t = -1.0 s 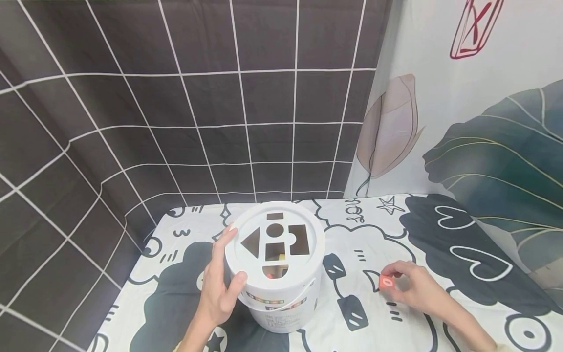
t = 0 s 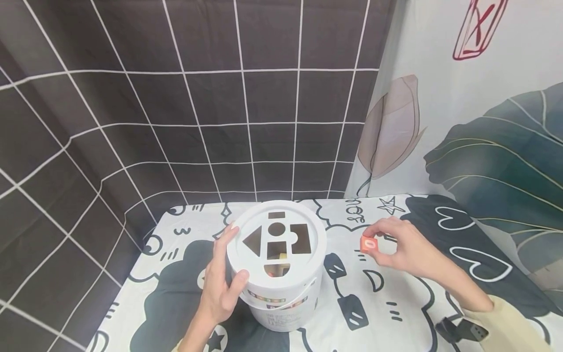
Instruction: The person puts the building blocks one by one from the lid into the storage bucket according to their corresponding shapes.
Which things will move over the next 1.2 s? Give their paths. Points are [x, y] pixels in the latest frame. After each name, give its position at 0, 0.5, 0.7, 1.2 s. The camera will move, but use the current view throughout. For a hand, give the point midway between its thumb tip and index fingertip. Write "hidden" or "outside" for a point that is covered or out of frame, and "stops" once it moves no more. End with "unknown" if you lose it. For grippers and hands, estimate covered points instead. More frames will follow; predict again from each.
orange-red cube block: [369, 244] [350, 232] [340, 228] hidden
right hand: [371, 247] [353, 233] [343, 231] unknown

